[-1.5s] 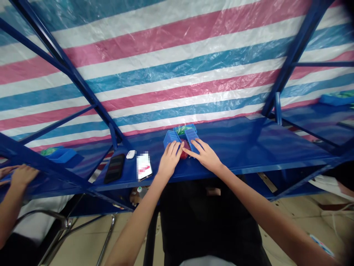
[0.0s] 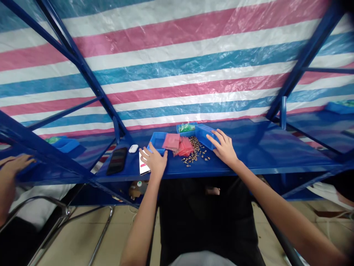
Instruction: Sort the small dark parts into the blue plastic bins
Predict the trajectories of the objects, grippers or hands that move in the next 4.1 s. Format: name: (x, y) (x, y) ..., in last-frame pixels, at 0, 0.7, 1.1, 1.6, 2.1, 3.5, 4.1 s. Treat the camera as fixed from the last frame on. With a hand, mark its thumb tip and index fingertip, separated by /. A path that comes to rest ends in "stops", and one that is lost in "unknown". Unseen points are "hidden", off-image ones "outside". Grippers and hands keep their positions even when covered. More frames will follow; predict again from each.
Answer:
blue plastic bin: (206, 136) (224, 134) stops
bunch of pink plastic bags: (176, 144) (178, 142) (178, 142) (175, 139) (175, 137) (184, 145) (184, 145)
pile of small dark parts: (195, 151) (195, 151) (200, 147) (188, 151) (189, 156) stops
left hand: (165, 151)/(150, 143) (199, 156)/(187, 140) (187, 148)/(184, 140) (173, 141)/(170, 136) (171, 141)/(170, 136) (212, 182)/(213, 176) (213, 207)/(210, 194)
right hand: (217, 147)/(207, 136) (223, 140)/(237, 132) (196, 159)/(196, 146) (184, 150)/(184, 143) (191, 139)/(188, 139) (209, 132)/(204, 132) (207, 133)/(202, 134)

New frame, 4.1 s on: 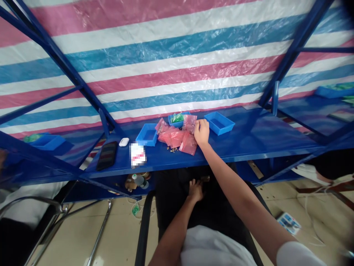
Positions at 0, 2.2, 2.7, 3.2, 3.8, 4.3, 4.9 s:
bunch of pink plastic bags: (178, 136) (178, 136) (178, 136) (175, 135) (177, 134) (180, 130) (184, 130)
right hand: (199, 122)/(194, 123) (201, 136)/(197, 132) (201, 133)/(196, 127) (184, 146)/(180, 134) (179, 140)/(179, 133) (197, 127)/(197, 119) (183, 125)/(179, 113)

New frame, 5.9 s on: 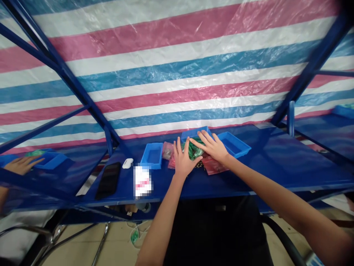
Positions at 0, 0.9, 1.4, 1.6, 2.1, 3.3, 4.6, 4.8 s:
blue plastic bin: (196, 136) (201, 129) (199, 125) (192, 128) (189, 137) stops
bunch of green packets: (194, 150) (199, 151) (200, 152) (199, 154) stops
left hand: (202, 158)/(189, 141) (204, 163)/(195, 147) (202, 164)/(196, 150) (197, 164)/(193, 152) (195, 172)/(188, 155) (192, 174)/(185, 159) (183, 173)/(181, 161) (184, 173)/(181, 160)
right hand: (204, 146)/(191, 142) (205, 143)/(197, 132) (198, 135)/(198, 116) (193, 136)/(192, 119) (192, 143)/(190, 127) (224, 164)/(223, 157) (226, 159)/(226, 153) (226, 159)/(226, 154)

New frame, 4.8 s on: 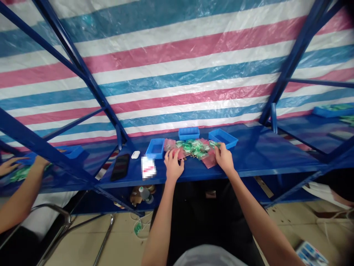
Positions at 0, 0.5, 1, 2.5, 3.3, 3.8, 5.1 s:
blue plastic bin: (155, 148) (155, 148) (155, 148) (155, 148) (155, 148) (155, 148) (161, 142)
left hand: (182, 159)/(179, 150) (185, 159)/(180, 150) (184, 158)/(179, 151) (182, 157)/(176, 151) (181, 157)/(176, 151) (181, 157)/(176, 152) (163, 149)/(158, 139)

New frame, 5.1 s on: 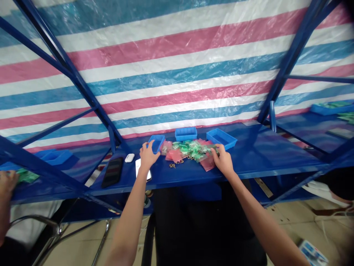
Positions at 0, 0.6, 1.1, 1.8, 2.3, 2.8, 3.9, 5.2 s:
small green packet: hidden hidden hidden (204, 143) (185, 153) (190, 161) (193, 132) (189, 135)
left hand: (158, 152)/(153, 140) (178, 158)/(175, 149) (180, 159)/(176, 150) (176, 157)/(175, 152) (187, 157)/(182, 149) (189, 162)/(186, 160) (183, 158)/(184, 156) (189, 160)/(185, 152)
right hand: (212, 150)/(213, 146) (191, 132)/(190, 129) (192, 150)/(194, 142) (204, 148)/(203, 145) (194, 161)/(186, 155) (192, 163)/(188, 156) (192, 134)/(195, 127) (199, 155)/(199, 163)

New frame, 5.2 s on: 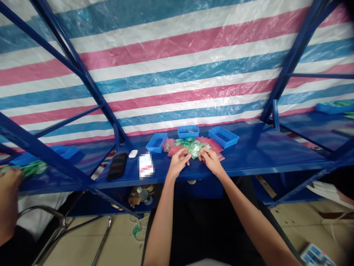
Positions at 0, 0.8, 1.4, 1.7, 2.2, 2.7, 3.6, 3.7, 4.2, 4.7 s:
small green packet: (195, 150) (190, 157) (195, 130) stops
left hand: (191, 155)/(187, 148) (186, 156)/(190, 151) (188, 154)/(186, 148) (166, 160)/(168, 157) (129, 161)/(113, 161) (127, 162)/(110, 162) (127, 164)/(111, 165) (127, 165)/(112, 165) (129, 164)/(120, 161) (120, 157)/(122, 159)
right hand: (201, 150)/(201, 158) (195, 159)/(192, 153) (194, 130)/(192, 126) (199, 145)/(197, 145) (195, 156)/(194, 149) (209, 143)/(208, 142) (201, 152)/(200, 153) (203, 150)/(203, 150) (205, 148)/(206, 149) (205, 148)/(206, 150)

